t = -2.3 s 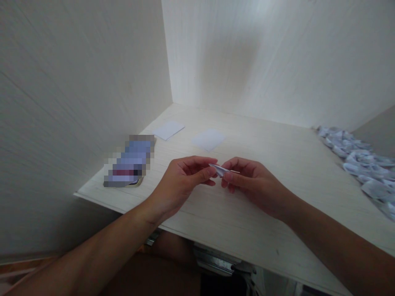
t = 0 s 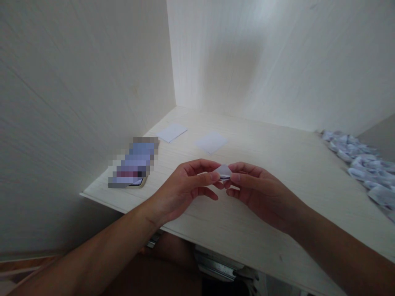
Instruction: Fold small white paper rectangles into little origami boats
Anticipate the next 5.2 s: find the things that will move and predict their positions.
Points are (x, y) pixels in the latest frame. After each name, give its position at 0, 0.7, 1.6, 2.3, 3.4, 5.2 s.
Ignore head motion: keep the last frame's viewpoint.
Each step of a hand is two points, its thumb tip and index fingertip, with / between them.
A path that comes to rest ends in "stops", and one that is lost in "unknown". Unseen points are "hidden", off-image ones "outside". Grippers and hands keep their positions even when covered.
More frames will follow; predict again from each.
small white origami boat: (224, 173) (224, 179) (223, 181) (223, 184) (226, 178) (233, 157)
left hand: (221, 174)/(223, 169) (222, 176)/(223, 172) (224, 182)/(222, 173) (225, 187)/(221, 176) (231, 175)/(225, 170) (239, 161)/(232, 154)
right hand: (227, 175)/(225, 173) (225, 178)/(223, 176) (226, 182)/(223, 177) (224, 187)/(225, 186) (228, 174)/(226, 176) (242, 163)/(230, 161)

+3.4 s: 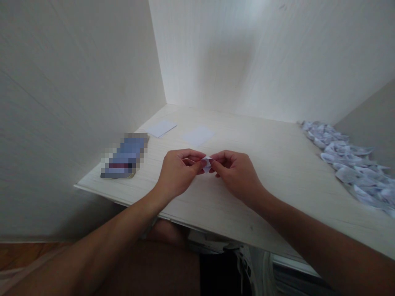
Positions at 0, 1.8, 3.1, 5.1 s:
small white origami boat: (207, 164) (215, 146) (219, 148) (224, 145)
left hand: (210, 161)/(207, 157) (220, 149)/(214, 144) (222, 146)/(219, 143) unknown
right hand: (209, 161)/(207, 163) (223, 151)/(212, 150) (219, 147)/(216, 144) (225, 143)/(225, 141)

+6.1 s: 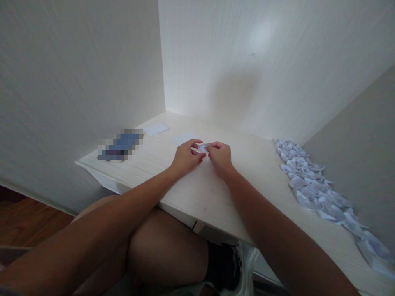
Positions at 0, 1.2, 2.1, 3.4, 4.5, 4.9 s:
small white origami boat: (203, 148) (198, 151) (217, 166) hidden hidden hidden
left hand: (204, 153)/(204, 144) (196, 151)/(196, 153) (198, 159)/(200, 146) unknown

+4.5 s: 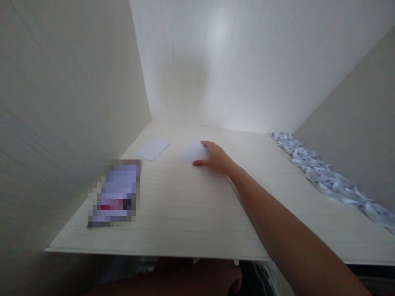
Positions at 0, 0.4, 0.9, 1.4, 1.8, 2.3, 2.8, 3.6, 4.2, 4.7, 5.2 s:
white paper rectangle: (194, 152) (194, 152) (195, 145) (196, 140) (200, 138) (202, 137) (202, 138) (201, 137) (202, 138) (209, 134) (215, 153)
smartphone in a yellowish case: (118, 192) (118, 192) (118, 192) (118, 192) (118, 190) (118, 189) (121, 185) (121, 184) (120, 183) (107, 197) (110, 202)
left hand: outside/(232, 293) outside/(234, 293) outside/(232, 291) outside (125, 208)/(117, 201) (132, 209)/(109, 179) (137, 186)/(115, 157) (139, 197)/(109, 156) (135, 196)/(103, 156) (118, 212)/(87, 168) (135, 206)/(114, 161)
right hand: (193, 163)/(199, 141) (193, 164)/(196, 144) (201, 151)/(199, 139) (201, 146)/(207, 129) (204, 139)/(205, 142) (204, 143)/(207, 145) (205, 143)/(208, 146) (204, 143)/(207, 145) (204, 142)/(208, 146) (209, 138)/(209, 137) (219, 160)/(222, 159)

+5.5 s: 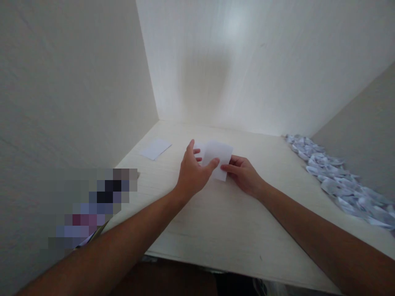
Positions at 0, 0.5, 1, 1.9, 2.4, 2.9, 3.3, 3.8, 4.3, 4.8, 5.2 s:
white paper rectangle: (217, 160) (219, 174) (219, 179) (224, 176) (227, 177) (226, 180) (226, 179) (227, 190) (225, 184) (229, 195) (229, 191)
left hand: (218, 160)/(194, 142) (220, 168)/(217, 164) (215, 165)/(210, 160) (224, 166)/(221, 164) (229, 174)/(225, 167) (226, 173)/(221, 167) (226, 172)/(221, 167) (230, 181)/(229, 180) (225, 177)/(235, 169) (233, 182)/(234, 177) (229, 181)/(230, 175)
right hand: (220, 167)/(218, 162) (226, 178)/(226, 173) (232, 175)/(227, 162) (233, 177)/(234, 178) (235, 176)/(239, 172) (236, 177)/(237, 171) (239, 176)/(239, 169) (235, 180)/(233, 172) (230, 180)/(229, 171) stops

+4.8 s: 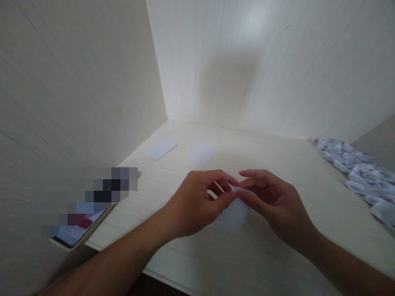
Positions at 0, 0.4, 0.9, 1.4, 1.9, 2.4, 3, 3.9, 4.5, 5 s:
white paper rectangle: (233, 210) (234, 205) (235, 206) (237, 208) (240, 206) (241, 205) (241, 206) (241, 207) (239, 209) (233, 217)
right hand: (236, 191)/(238, 176) (233, 191)/(235, 176) (235, 193)/(236, 177) (238, 193)/(237, 178) (242, 189)/(243, 182) (244, 188)/(247, 183) (244, 188)/(245, 186) (243, 189)/(242, 182) (241, 191)/(238, 188) (231, 200)/(231, 206)

